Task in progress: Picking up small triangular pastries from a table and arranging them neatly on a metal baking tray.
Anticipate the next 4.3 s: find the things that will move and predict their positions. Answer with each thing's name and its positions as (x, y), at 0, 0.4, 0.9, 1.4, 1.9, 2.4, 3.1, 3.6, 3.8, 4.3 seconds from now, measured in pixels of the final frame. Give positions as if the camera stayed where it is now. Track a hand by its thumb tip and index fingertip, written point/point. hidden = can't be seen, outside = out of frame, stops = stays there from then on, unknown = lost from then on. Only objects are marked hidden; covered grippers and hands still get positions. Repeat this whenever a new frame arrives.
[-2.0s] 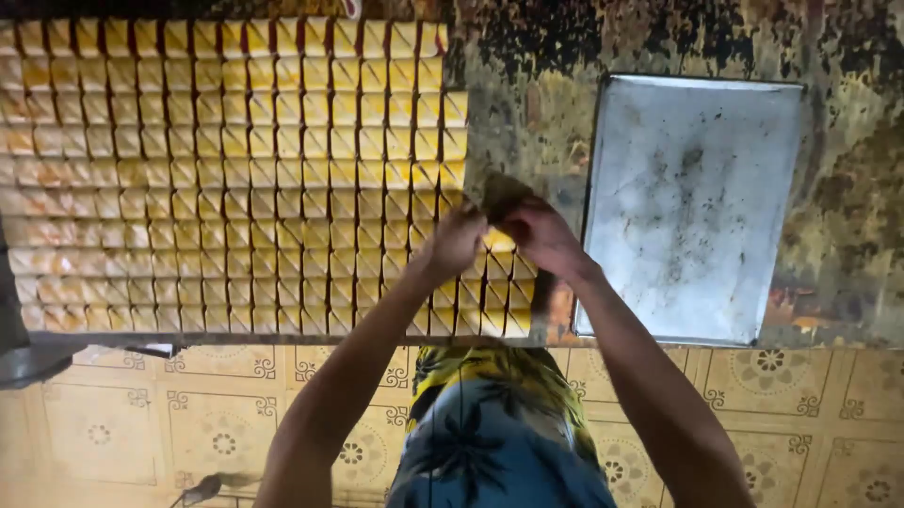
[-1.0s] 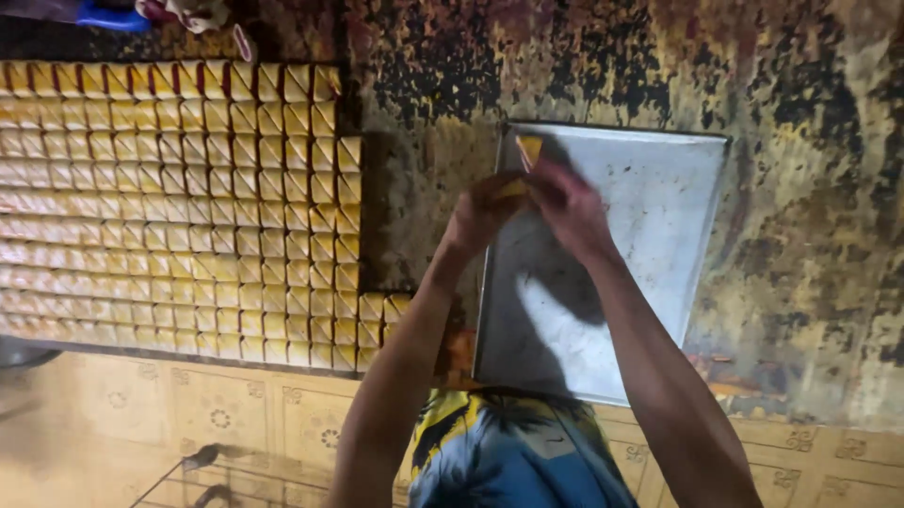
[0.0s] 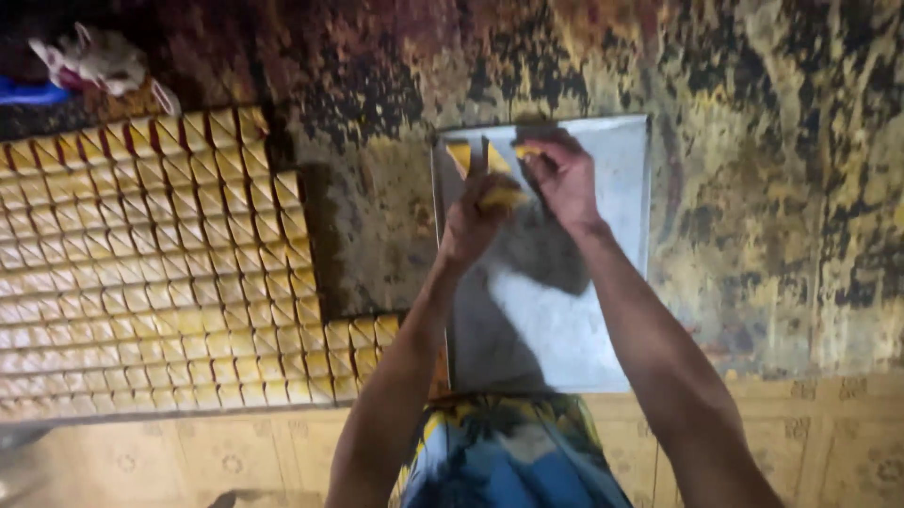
left hand: (502, 201)/(497, 175) (533, 200)/(524, 175) (574, 202)/(561, 163) (616, 192)/(596, 147) (330, 317)/(333, 307) (357, 359)/(339, 331) (433, 257)/(424, 236) (464, 248)/(453, 222) (499, 255)/(487, 219) (516, 244)/(504, 218)
right hand: (520, 152)/(521, 139) (542, 199)/(539, 179) (572, 187)/(582, 168) (620, 173)/(631, 162) (445, 302)/(441, 287) (363, 335)/(371, 317) (438, 202)/(445, 188) (482, 202)/(488, 185) (501, 240)/(502, 230) (557, 221)/(561, 211)

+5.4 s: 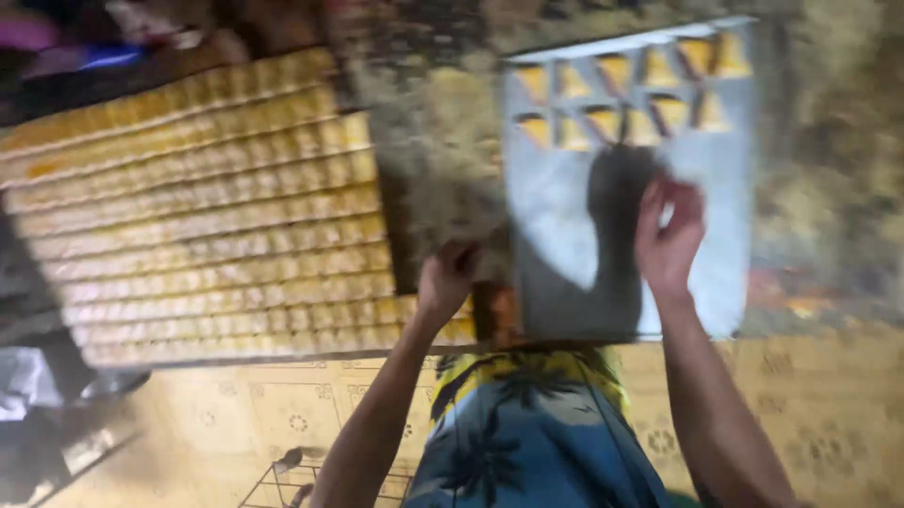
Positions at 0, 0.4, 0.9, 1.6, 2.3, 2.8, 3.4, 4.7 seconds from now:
left hand: (489, 247)/(485, 238) (401, 316)/(401, 305) (475, 304)/(467, 273) (531, 220)/(521, 200) (582, 227)/(580, 206) (616, 228)/(616, 197) (685, 227)/(668, 173) (472, 339)/(464, 297)
right hand: (647, 188)/(646, 188) (404, 315)/(403, 301) (477, 298)/(468, 281) (574, 198)/(576, 183) (613, 196)/(616, 172) (647, 202)/(656, 182) (704, 178)/(710, 165) (476, 330)/(471, 314)

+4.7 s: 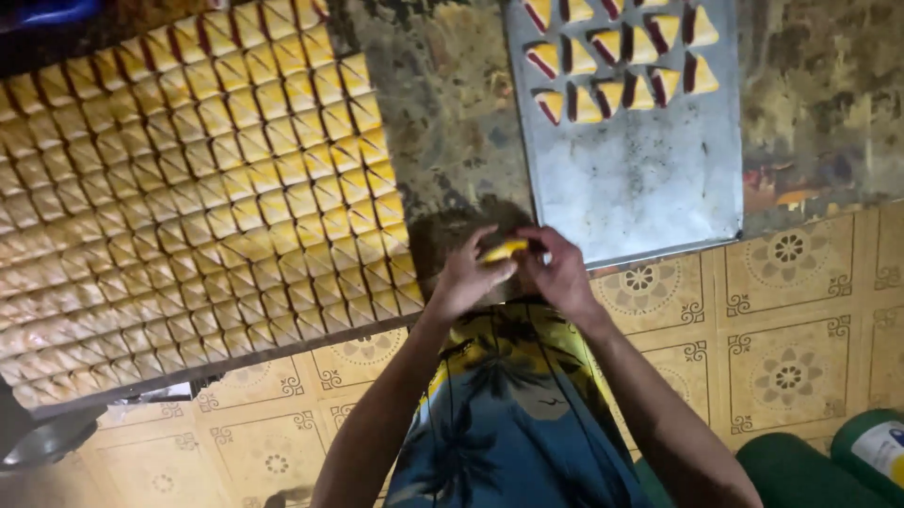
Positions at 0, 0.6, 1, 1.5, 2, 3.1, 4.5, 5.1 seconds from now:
metal baking tray: (629, 113) (629, 113) (629, 113) (629, 113) (629, 113) (576, 119) (558, 123) (558, 123)
triangular pastry: hidden hidden hidden hidden (645, 158) (594, 135) stops
triangular pastry: hidden hidden hidden hidden (629, 178) (626, 133) stops
left hand: (513, 267)/(494, 230) (572, 192)/(560, 170) (592, 191)/(581, 164) (623, 181)/(616, 151) (663, 176)/(644, 143) (488, 189)/(463, 162) (262, 10)/outside (278, 18)/outside
right hand: (520, 253)/(514, 237) (587, 181)/(588, 168) (614, 160)/(619, 143) (649, 157)/(650, 142) (684, 142)/(690, 132) (691, 115)/(697, 89) (280, 10)/outside (276, 1)/outside

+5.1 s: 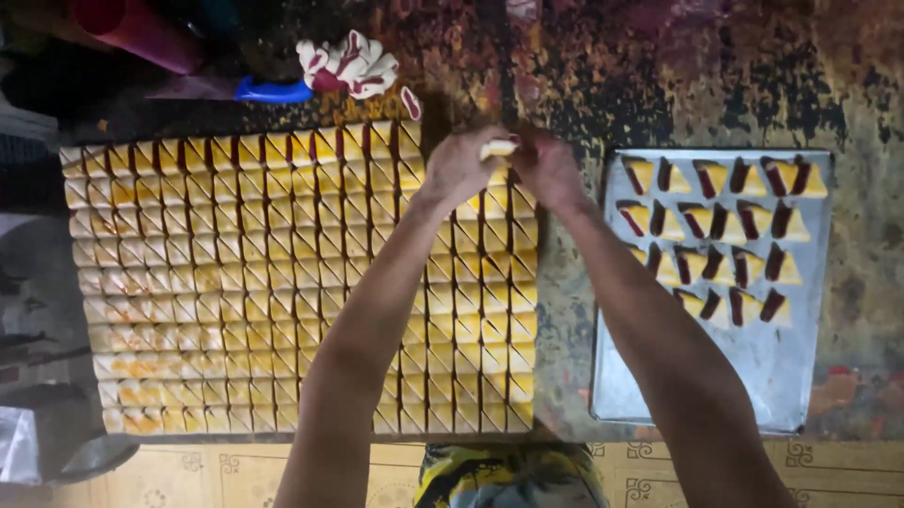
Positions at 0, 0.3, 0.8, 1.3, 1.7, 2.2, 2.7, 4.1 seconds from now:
triangular pastry: hidden hidden hidden (648, 351) (632, 342) stops
left hand: (498, 163)/(509, 141) (512, 195)/(507, 172) (592, 353)/(577, 329) (655, 416)/(630, 392) (647, 405)/(631, 376) (683, 418)/(678, 384) (710, 404)/(706, 382) (555, 276)/(565, 263)
right hand: (500, 148)/(507, 144) (519, 181)/(514, 173) (609, 356)/(605, 330) (681, 379)/(692, 368) (665, 421)/(671, 401) (705, 415)/(708, 397) (736, 409)/(742, 395) (827, 384)/(835, 367)

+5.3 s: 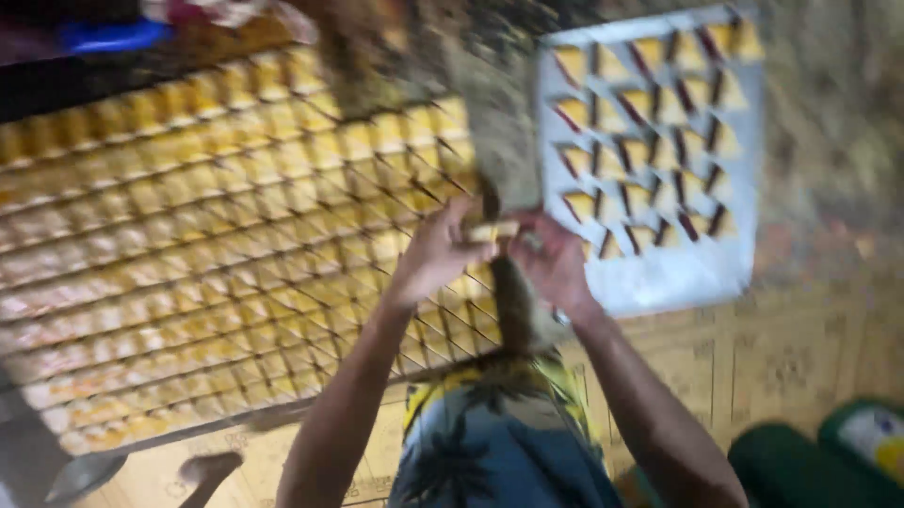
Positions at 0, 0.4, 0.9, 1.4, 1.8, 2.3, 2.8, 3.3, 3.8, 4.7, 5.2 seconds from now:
metal baking tray: (650, 162) (650, 162) (650, 162) (650, 162) (650, 162) (650, 162) (650, 162) (661, 183) (673, 185) outside outside
triangular pastry: hidden hidden hidden (683, 313) (526, 235) (526, 235) (526, 235) (526, 235) (526, 235) (526, 235) hidden
triangular pastry: hidden hidden hidden hidden (717, 311) (739, 316) (739, 316) (739, 316) (739, 316) (739, 316) hidden
triangular pastry: hidden hidden hidden hidden hidden (717, 350) (767, 294) (800, 301) (800, 301) (800, 301) hidden
left hand: (504, 255)/(488, 206) (573, 354)/(553, 326) (604, 340)/(580, 319) (644, 350)/(626, 327) (657, 340)/(644, 316) (705, 350)/(684, 315) (677, 334)/(679, 300) (581, 302)/(580, 291) (588, 290)/(596, 298) outside outside
right hand: (506, 243)/(509, 221) (607, 308)/(617, 297) (630, 310)/(635, 299) (670, 312)/(670, 301) (699, 307)/(702, 298) (740, 294)/(744, 284) (747, 291)/(762, 277) (818, 271)/(804, 266) (791, 264)/(776, 267) outside outside

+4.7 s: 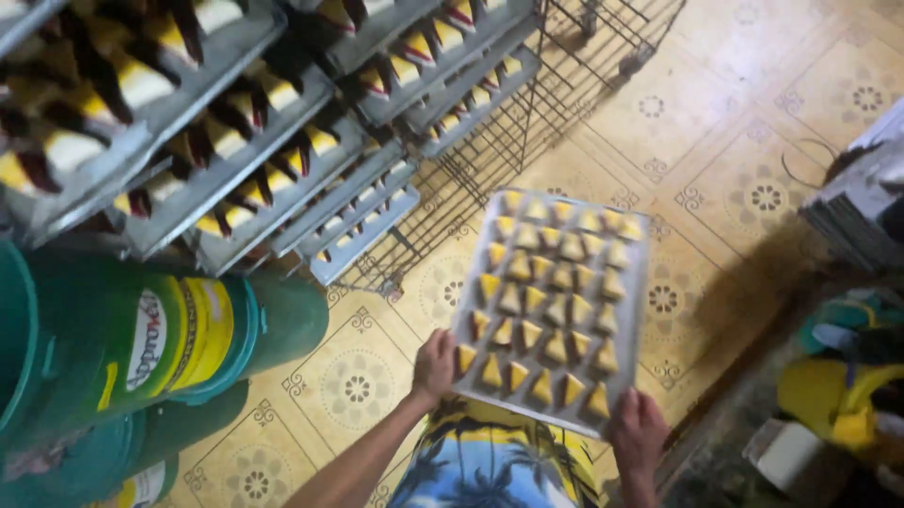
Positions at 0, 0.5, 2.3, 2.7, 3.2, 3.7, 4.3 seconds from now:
metal baking tray: (548, 310) (514, 173) hidden hidden hidden hidden hidden
left hand: (451, 331)/(455, 348) (474, 236)/(461, 233) (742, 407)/(736, 397) outside outside outside outside
right hand: (634, 390)/(624, 395) (601, 195)/(593, 196) outside outside unknown

